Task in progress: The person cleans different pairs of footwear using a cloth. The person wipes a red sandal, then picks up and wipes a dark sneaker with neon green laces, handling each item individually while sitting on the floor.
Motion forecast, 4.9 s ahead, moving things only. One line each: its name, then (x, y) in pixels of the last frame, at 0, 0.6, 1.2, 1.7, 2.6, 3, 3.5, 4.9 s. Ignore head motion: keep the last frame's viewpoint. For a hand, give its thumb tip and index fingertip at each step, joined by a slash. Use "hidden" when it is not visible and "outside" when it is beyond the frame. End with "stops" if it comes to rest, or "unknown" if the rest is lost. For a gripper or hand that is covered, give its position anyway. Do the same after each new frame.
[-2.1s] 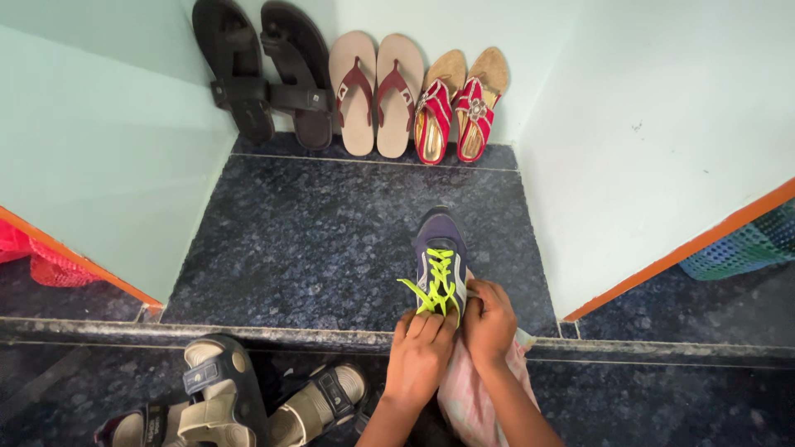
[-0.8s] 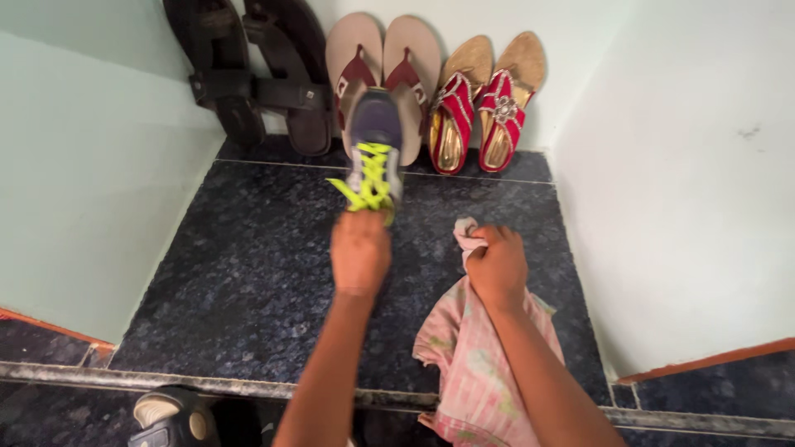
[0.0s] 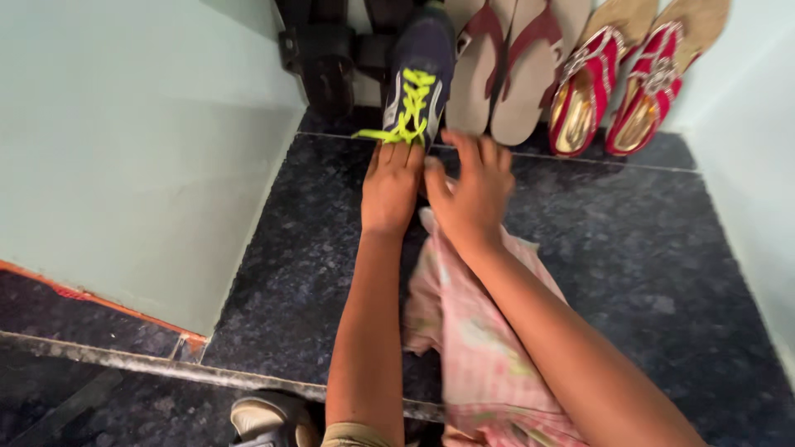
dark sneaker with neon green laces: (416, 87) (387, 101) (385, 115) (385, 116) (383, 123) (353, 133) stops
pink patterned cloth: (478, 335) (478, 335) (478, 335) (478, 335) (478, 335) (489, 430) outside outside
left hand: (415, 163)/(417, 146) (412, 145)/(402, 127) (414, 153)/(408, 131) (410, 155)/(409, 138) (428, 208)/(424, 192) (402, 311)/(406, 301) outside/(315, 421) outside
right hand: (434, 164)/(446, 136) (393, 141)/(395, 99) (395, 141)/(395, 107) (396, 142)/(408, 114) (433, 160)/(442, 185) (414, 331)/(404, 278) (453, 375)/(454, 319) outside

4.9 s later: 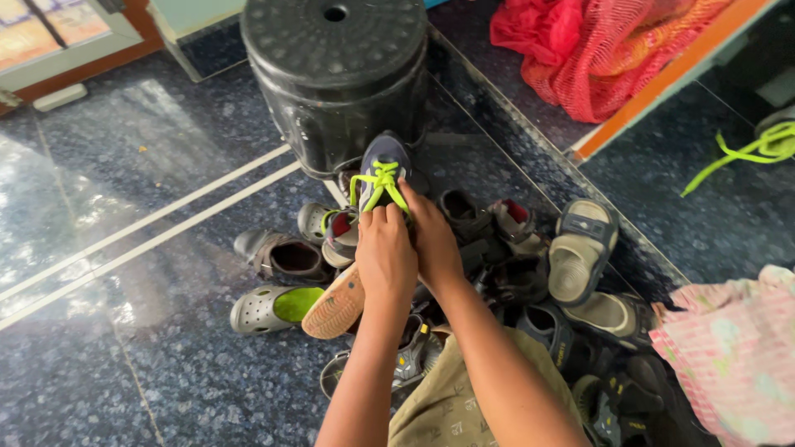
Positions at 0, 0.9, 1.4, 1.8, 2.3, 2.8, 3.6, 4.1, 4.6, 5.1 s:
dark sneaker with neon green laces: (385, 186) (737, 269) (739, 269) (747, 274) (789, 299) (779, 325) (772, 326) (776, 342) (771, 326) (763, 326)
pink patterned cloth: (735, 360) (742, 364) (776, 378) (747, 395) outside outside outside outside outside outside
left hand: (398, 234)/(397, 224) (726, 317)/(740, 307) (734, 323)/(753, 314) (739, 323)/(761, 315) outside (789, 362)/(782, 299) outside (777, 372)/(790, 315) (789, 365)/(792, 308) (786, 366)/(791, 309)
right hand: (404, 221)/(404, 178) (774, 323)/outside outside (792, 380)/outside outside outside outside outside outside outside

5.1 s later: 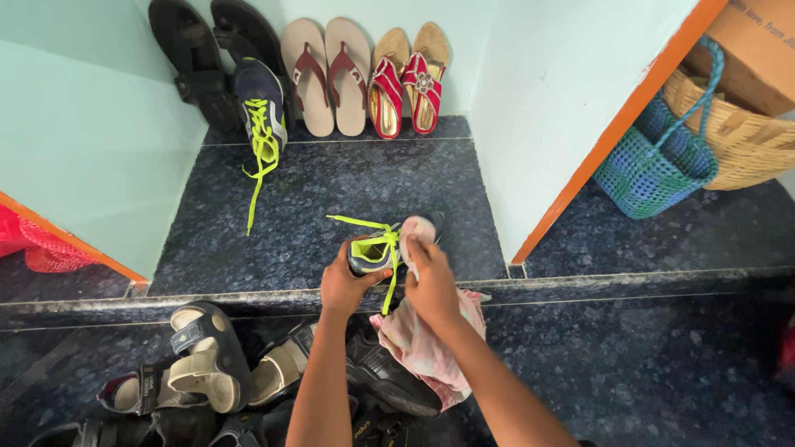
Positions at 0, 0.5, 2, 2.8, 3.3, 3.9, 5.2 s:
right hand: (415, 273)/(414, 234) (420, 257)/(429, 230) (415, 266)/(404, 236) (427, 252)/(420, 220) (411, 271)/(403, 230) (423, 262)/(422, 222) (425, 262)/(422, 223)

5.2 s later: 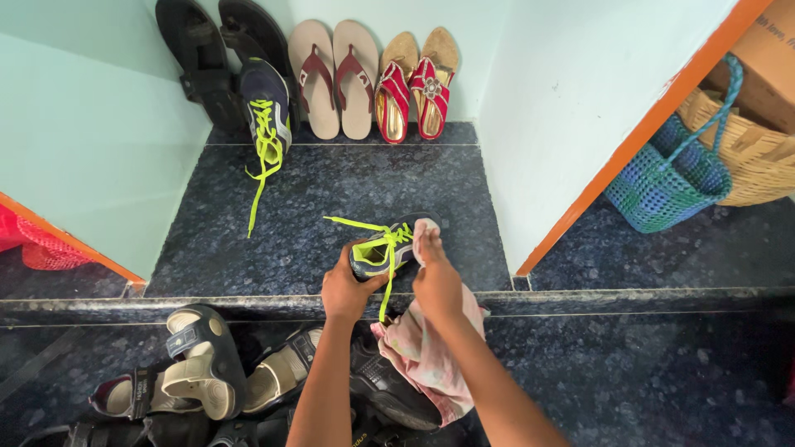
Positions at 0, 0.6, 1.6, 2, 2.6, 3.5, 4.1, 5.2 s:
right hand: (427, 269)/(426, 230) (432, 259)/(429, 224) (400, 274)/(409, 238) (436, 255)/(433, 230) (433, 263)/(429, 232) (407, 269)/(403, 244) (411, 272)/(406, 245) (424, 271)/(422, 241)

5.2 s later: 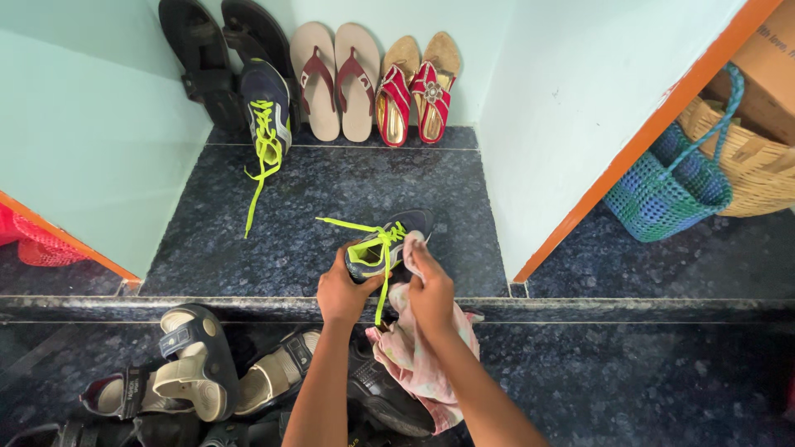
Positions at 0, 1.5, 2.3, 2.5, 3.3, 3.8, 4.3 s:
right hand: (422, 273)/(420, 243) (417, 268)/(410, 249) (435, 256)/(424, 231) (412, 268)/(404, 240) (414, 268)/(399, 247) (413, 273)/(403, 240) (416, 267)/(407, 236)

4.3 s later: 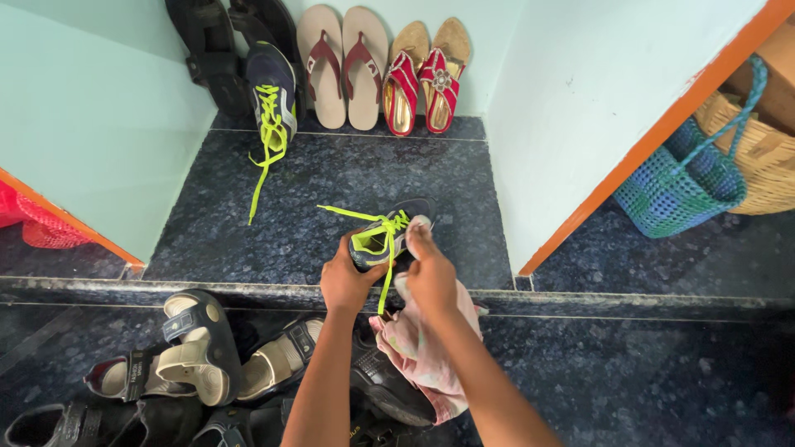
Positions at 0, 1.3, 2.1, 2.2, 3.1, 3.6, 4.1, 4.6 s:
dark sneaker with neon green laces: (390, 235) (390, 269) (388, 262) stops
left hand: (392, 264)/(360, 232) (399, 301)/(379, 252) (402, 294)/(378, 248) stops
right hand: (422, 260)/(414, 228) (437, 274)/(431, 240) (421, 277)/(414, 248) (425, 273)/(426, 242) (431, 272)/(427, 244) (431, 272)/(430, 244) (423, 274)/(423, 248) (425, 273)/(424, 247)

